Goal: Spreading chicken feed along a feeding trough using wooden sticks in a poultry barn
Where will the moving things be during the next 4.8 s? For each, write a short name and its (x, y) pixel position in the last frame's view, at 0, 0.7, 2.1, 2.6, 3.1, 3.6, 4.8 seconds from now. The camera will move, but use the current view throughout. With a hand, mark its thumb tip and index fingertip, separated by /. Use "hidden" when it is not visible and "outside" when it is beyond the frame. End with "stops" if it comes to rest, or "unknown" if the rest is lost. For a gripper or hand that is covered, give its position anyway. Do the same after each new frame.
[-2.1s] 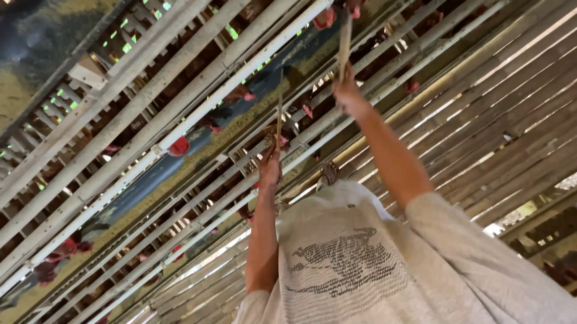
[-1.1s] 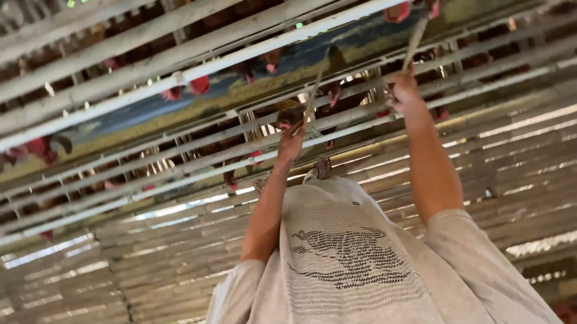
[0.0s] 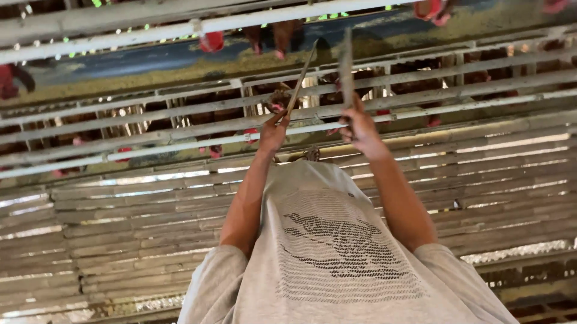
thin wooden stick: (300, 81) (229, 103) (190, 108) (196, 108) (240, 93) (296, 85) (409, 62)
wide flat wooden stick: (347, 79) (287, 91) (224, 113) (274, 117) (322, 111) (386, 95) (438, 68)
left hand: (289, 116)/(288, 114) (227, 143)/(230, 137) (189, 144)/(192, 139) (189, 143)/(194, 137) (226, 129)/(229, 123) (279, 117)/(278, 113) (385, 87)/(379, 86)
right hand: (342, 108)/(355, 90) (289, 121)/(298, 100) (230, 142)/(239, 124) (284, 149)/(280, 142) (325, 148)/(328, 133) (378, 136)/(390, 113) (415, 98)/(427, 88)

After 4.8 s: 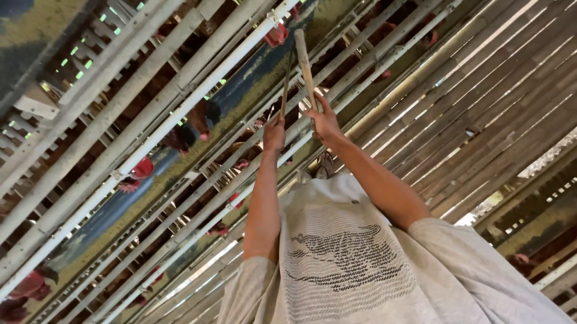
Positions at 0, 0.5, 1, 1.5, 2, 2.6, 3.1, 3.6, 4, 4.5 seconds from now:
thin wooden stick: (286, 86) (278, 90) (294, 71) (324, 43) (323, 53) (325, 48) (326, 45) (327, 45) (326, 47) (299, 78)
wide flat wooden stick: (307, 76) (301, 57) (312, 50) (339, 25) outside outside outside outside (360, 6) (343, 34)
left hand: (280, 117)/(281, 115) (276, 118)/(275, 115) (293, 105)/(290, 106) (327, 77)/(319, 82) (325, 89)/(320, 85) (329, 85)/(324, 84) (332, 83)/(325, 85) (331, 84)/(326, 80) (333, 87)/(327, 80) (308, 119)/(305, 113)
right hand: (306, 111)/(314, 93) (298, 74)/(306, 71) (305, 87)/(315, 68) (333, 61)/(341, 43) (370, 17)/(371, 2) outside outside outside (365, 49)/(365, 26) (357, 68)/(353, 44)

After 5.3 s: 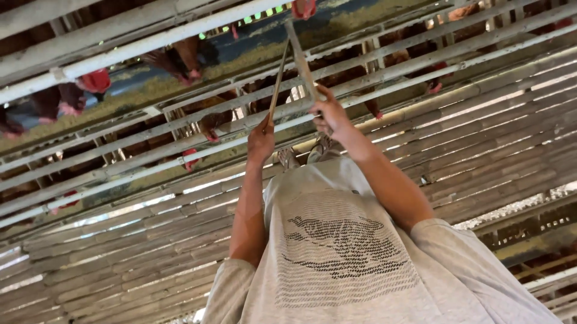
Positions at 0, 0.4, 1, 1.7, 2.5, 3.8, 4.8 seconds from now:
thin wooden stick: (279, 81) (263, 91) (270, 77) (349, 48) (384, 36) (407, 24) (392, 29)
wide flat wooden stick: (304, 70) (352, 53) (324, 65) (429, 17) outside outside (432, 15)
left hand: (267, 123)/(268, 115) (251, 132)/(254, 124) (263, 116)/(266, 112) (343, 89)/(339, 84) (378, 78)/(368, 76) (397, 60)/(386, 59) (380, 65)/(371, 65)
right hand: (311, 108)/(316, 85) (351, 76)/(354, 63) (326, 96)/(334, 76) (419, 49)/(431, 33) (462, 28)/(472, 9) (481, 10)/(486, 1) (424, 47)/(428, 31)

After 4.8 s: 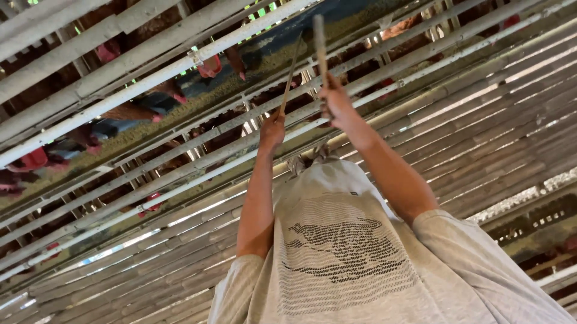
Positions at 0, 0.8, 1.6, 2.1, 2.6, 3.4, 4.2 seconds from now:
thin wooden stick: (290, 76) (328, 53) (365, 39) (381, 30) (395, 23) (412, 12) (399, 21)
wide flat wooden stick: (322, 61) (399, 13) outside outside outside outside outside
left hand: (282, 113)/(281, 109) (317, 92)/(314, 87) (359, 77)/(348, 78) (376, 70)/(364, 70) (391, 58)/(375, 61) (400, 48)/(391, 49) (394, 61)/(380, 60)
right hand: (319, 93)/(326, 73) (391, 42)/(398, 30) (424, 23)/(434, 14) (436, 18)/(446, 11) (425, 34)/(438, 23) (444, 23)/(455, 5) (445, 27)/(447, 15)

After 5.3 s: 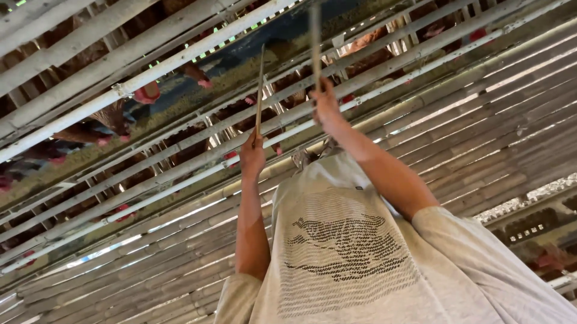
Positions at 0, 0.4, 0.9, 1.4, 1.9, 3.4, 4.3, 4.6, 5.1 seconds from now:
thin wooden stick: (260, 92) (264, 89) (303, 66) (333, 52) (367, 34) (373, 28) (374, 25) (375, 25) (370, 31)
wide flat wooden stick: (316, 54) (328, 44) outside outside outside outside outside outside outside
left hand: (259, 136)/(257, 128) (261, 130)/(258, 123) (298, 107)/(292, 104) (328, 94)/(328, 98) (361, 74)/(351, 73) (366, 69)/(357, 69) (367, 71)/(359, 68) (369, 68)/(360, 66) (364, 72)/(355, 70)
right hand: (314, 91)/(321, 79) (319, 83)/(326, 66) (397, 18)/(404, 7) (417, 11)/(426, 1) (435, 12)/(446, 0) outside outside outside (478, 1)/outside

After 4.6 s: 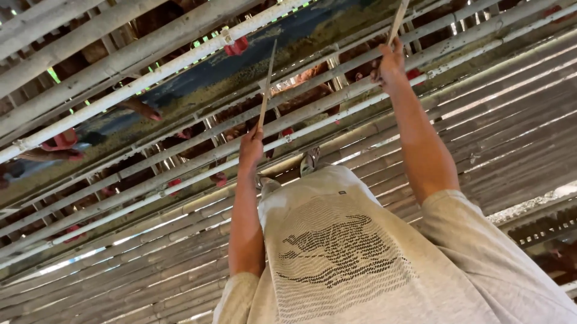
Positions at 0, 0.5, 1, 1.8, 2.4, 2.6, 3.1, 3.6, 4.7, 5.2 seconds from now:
thin wooden stick: (267, 86) (264, 91) (245, 107) (207, 132) (202, 130) (213, 123) (266, 90) (345, 47) (400, 10) (401, 10)
wide flat wooden stick: (396, 25) (353, 48) (302, 79) (270, 86) (273, 109) (297, 105) (376, 61) (412, 19) outside outside
left hand: (259, 127)/(259, 121) (257, 129)/(257, 123) (237, 145)/(240, 138) (205, 173)/(211, 165) (202, 170)/(206, 162) (208, 159)/(212, 151) (256, 129)/(254, 125) (332, 85)/(327, 82) (383, 50)/(375, 51) (385, 52)/(379, 50)
right hand: (384, 46)/(392, 36) (353, 72)/(356, 62) (306, 97)/(311, 88) (269, 108)/(277, 97) (282, 135)/(286, 123) (303, 134)/(305, 122) (366, 98)/(377, 81) (394, 54)/(406, 35) (451, 8)/outside outside

